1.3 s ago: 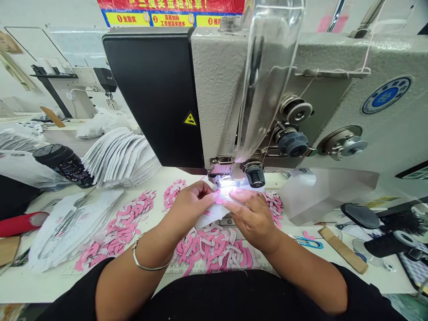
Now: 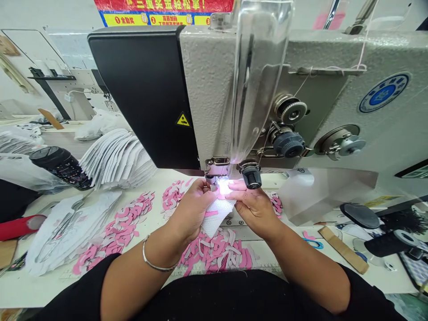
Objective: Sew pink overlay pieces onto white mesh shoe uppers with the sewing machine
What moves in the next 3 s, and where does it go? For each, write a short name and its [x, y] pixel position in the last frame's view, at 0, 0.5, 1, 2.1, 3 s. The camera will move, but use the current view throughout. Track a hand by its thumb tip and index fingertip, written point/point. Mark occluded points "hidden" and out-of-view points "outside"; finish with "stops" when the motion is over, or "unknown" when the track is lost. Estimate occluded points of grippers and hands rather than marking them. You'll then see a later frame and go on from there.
white mesh shoe upper: [218, 210] [218, 211] [221, 210] [216, 203] [218, 191]
left hand: [220, 193]/[216, 187] [221, 193]/[217, 185] [223, 191]/[215, 184] [218, 188]/[210, 187] [207, 190]/[202, 192]

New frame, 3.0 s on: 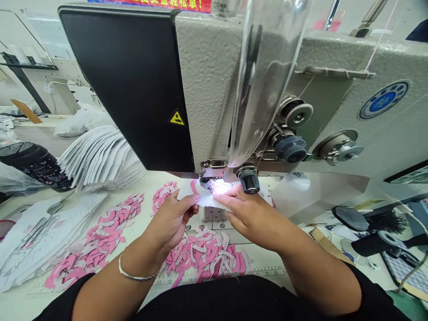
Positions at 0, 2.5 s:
white mesh shoe upper: [213, 194] [237, 210]
right hand: [232, 212]/[214, 197] [247, 244]/[247, 209]

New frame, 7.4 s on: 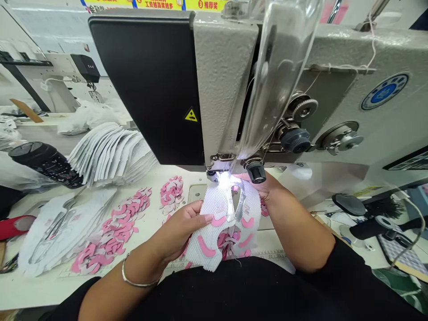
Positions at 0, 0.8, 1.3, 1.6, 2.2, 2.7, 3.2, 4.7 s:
white mesh shoe upper: [226, 218] [232, 207] [233, 203] [234, 202] [231, 203] [228, 207] [217, 217] [217, 215]
pink overlay piece: hidden hidden hidden hidden [134, 221] [170, 203] [218, 192] [220, 194]
left hand: [215, 217]/[221, 210] [166, 196]/[165, 196] [127, 231]/[131, 227] [138, 233]/[135, 234] [138, 222]/[130, 224] [168, 201]/[162, 203] [217, 187]/[211, 187] [218, 187]/[213, 192]
right hand: [233, 177]/[236, 180] [254, 187]/[257, 192] [250, 193]/[251, 191] [250, 196]/[250, 189] [254, 195]/[252, 193] [262, 192]/[260, 187] [235, 198]/[225, 195] [232, 198]/[227, 194]

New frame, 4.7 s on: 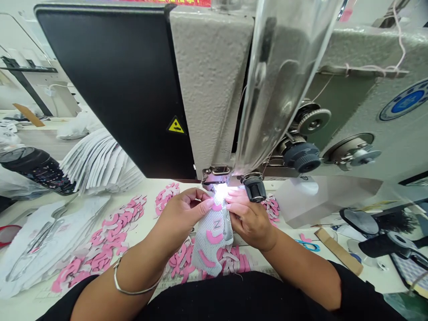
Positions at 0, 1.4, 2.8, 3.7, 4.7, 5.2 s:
white mesh shoe upper: [213, 232] [210, 236] [209, 237] [209, 235] [206, 225] [208, 220]
pink overlay piece: [217, 207] [218, 205] [218, 201] [217, 198] [220, 193] [220, 191]
left hand: [215, 200]/[210, 205] [217, 198]/[211, 198] [220, 197]/[213, 194] [218, 197]/[212, 189] [203, 202]/[201, 188] [211, 216]/[207, 202]
right hand: [231, 211]/[224, 207] [232, 211]/[219, 207] [231, 208]/[219, 203] [229, 205]/[220, 204] [224, 211]/[217, 198] [226, 208]/[220, 196]

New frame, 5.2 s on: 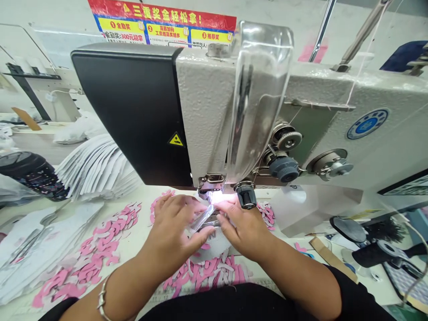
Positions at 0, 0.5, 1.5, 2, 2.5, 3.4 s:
white mesh shoe upper: [203, 227] [211, 223] [203, 224] [202, 223] [209, 225] [209, 242]
left hand: [207, 224]/[203, 209] [201, 216]/[210, 209] [197, 207]/[204, 205] [194, 205]/[203, 201] [202, 221]/[200, 214] [210, 215]/[206, 210]
right hand: [221, 216]/[216, 203] [226, 212]/[216, 210] [216, 219]/[213, 205] [215, 219]/[215, 206] [222, 210]/[215, 201] [244, 208]/[242, 207]

